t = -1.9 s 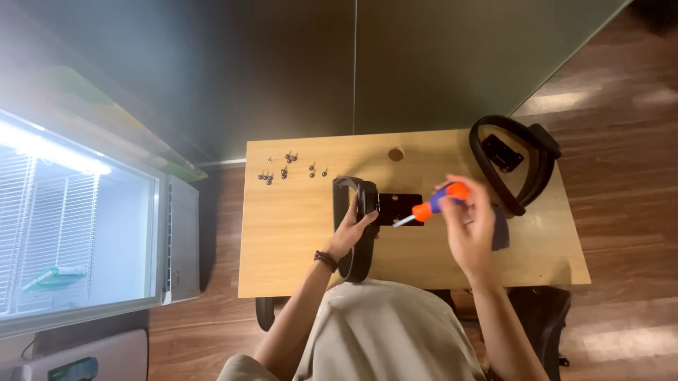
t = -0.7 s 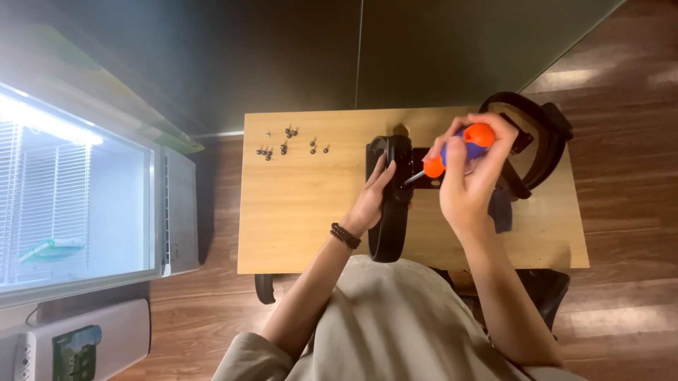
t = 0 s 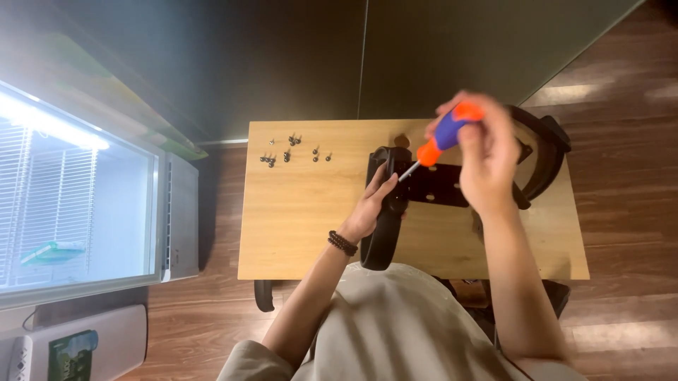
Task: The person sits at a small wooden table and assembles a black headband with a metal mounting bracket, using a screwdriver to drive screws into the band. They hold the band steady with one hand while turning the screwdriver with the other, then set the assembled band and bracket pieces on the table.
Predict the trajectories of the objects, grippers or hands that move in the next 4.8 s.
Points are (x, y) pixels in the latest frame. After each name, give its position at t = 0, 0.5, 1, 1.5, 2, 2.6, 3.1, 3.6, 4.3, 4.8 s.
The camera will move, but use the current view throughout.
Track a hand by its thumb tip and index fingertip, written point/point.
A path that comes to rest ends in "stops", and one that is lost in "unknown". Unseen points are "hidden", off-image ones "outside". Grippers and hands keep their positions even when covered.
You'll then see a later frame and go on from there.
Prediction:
orange and blue screwdriver: (440, 142) (439, 126) (429, 135) (456, 139) (440, 177) (429, 186) (425, 188) (373, 196) (324, 216) (341, 210)
black loop band with attached bracket: (389, 205) (388, 206) (388, 206) (369, 212) (312, 222) (245, 237) (270, 248) (287, 243) (286, 238) (287, 237)
left hand: (393, 177)/(395, 159) (394, 189)/(392, 161) (397, 189)/(396, 162) (386, 193)/(376, 173) (342, 204)/(317, 190) (286, 248)/(268, 217) (268, 300)/(278, 260) (286, 291)/(290, 265) (288, 286)/(291, 258) (300, 252)/(288, 209)
right hand: (452, 129)/(448, 105) (457, 105)/(454, 81) (435, 114)/(440, 89) (471, 126)/(478, 99) (453, 159)/(454, 142) (436, 170)/(437, 153) (430, 172)/(429, 156) (377, 180)/(378, 161) (321, 206)/(320, 196) (341, 199)/(340, 188)

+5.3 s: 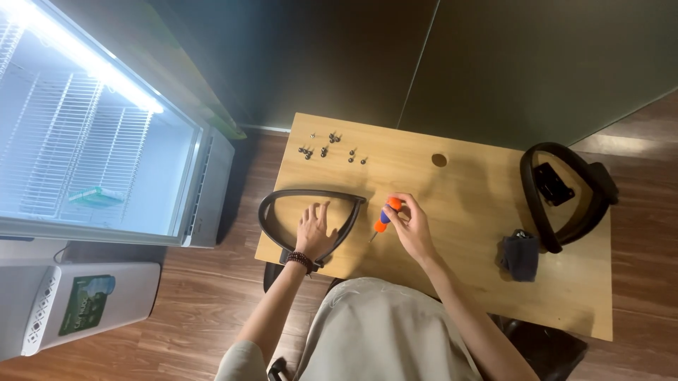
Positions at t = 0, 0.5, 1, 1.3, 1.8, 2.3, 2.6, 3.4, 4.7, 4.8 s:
orange and blue screwdriver: (385, 219) (404, 225) (421, 221) (422, 219) (456, 229) (521, 218) (536, 239) (517, 201) (557, 210) (557, 209)
black loop band with attached bracket: (310, 226) (303, 226) (296, 223) stops
black loop band: (567, 195) (567, 195) (567, 195) (567, 195) (567, 195) (567, 195) (567, 195) (493, 121) (436, 167) (434, 170)
black metal mounting bracket: (553, 184) (553, 184) (553, 184) (553, 184) (553, 184) (553, 184) (553, 184) (553, 184) (516, 181) (515, 183)
left hand: (335, 231)/(327, 200) (342, 256)/(334, 223) (332, 236)/(315, 199) (329, 238)/(313, 202) (332, 244)/(316, 227) (448, 243)/(446, 225) (416, 261)/(412, 247) (535, 82)/(489, 101) (437, 129)/(454, 153) (436, 132)/(453, 156)
right hand: (386, 209)/(388, 199) (407, 213)/(410, 204) (422, 212)/(425, 202) (423, 209)/(427, 200) (463, 214)/(466, 204) (507, 212)/(524, 208) (500, 221)/(514, 216) (483, 191)/(483, 187) (527, 210)/(520, 195) (525, 208)/(520, 194)

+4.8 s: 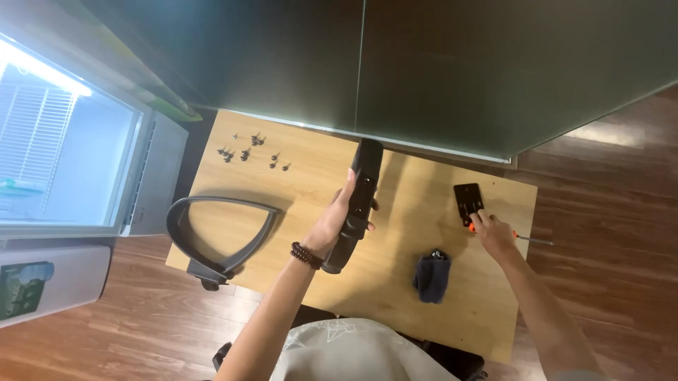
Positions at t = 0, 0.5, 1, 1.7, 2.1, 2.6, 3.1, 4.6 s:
orange and blue screwdriver: (510, 233) (505, 237) (492, 237) (390, 257) (359, 250) (361, 258) (371, 261) (384, 288)
black loop band: (356, 205) (362, 220) (359, 232) (373, 242) (343, 264) (353, 245) (366, 260) (363, 288)
black metal mounting bracket: (468, 203) (466, 204) (448, 228) (365, 310) (353, 304) (344, 314) (374, 329) (357, 349)
left hand: (348, 171)/(375, 192) (360, 190)/(383, 210) (367, 221)/(376, 220) (357, 261)/(374, 244) (333, 288)/(350, 262) (327, 285)/(344, 242) (350, 299)/(367, 265) (284, 252)/(300, 230)
right hand: (479, 229)/(474, 214) (468, 230)/(468, 210) (460, 226)/(471, 223) (360, 277)/(368, 265) (338, 288)/(344, 264) (321, 281)/(335, 257) (340, 300)/(333, 263) (359, 310)/(366, 299)

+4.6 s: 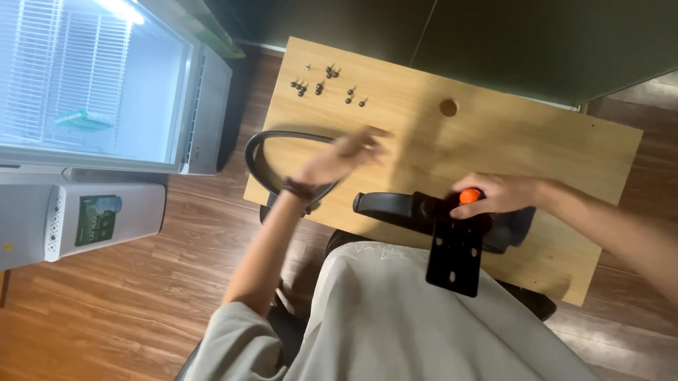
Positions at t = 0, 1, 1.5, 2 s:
orange and blue screwdriver: (479, 201) (504, 214) (518, 219) (498, 223)
black loop band with attached bracket: (288, 167) (305, 168) (324, 165) (364, 163)
black loop band: (429, 215) (452, 209) (473, 197) (478, 181)
black metal mounting bracket: (456, 254) (443, 223) (472, 181) (465, 183)
left hand: (378, 163)/(389, 143) (297, 213)/(306, 192) (323, 160)/(329, 143) (348, 162)/(347, 144)
right hand: (455, 220)/(452, 215) (465, 200)/(466, 200) (506, 180)/(494, 187) (500, 188)/(492, 195)

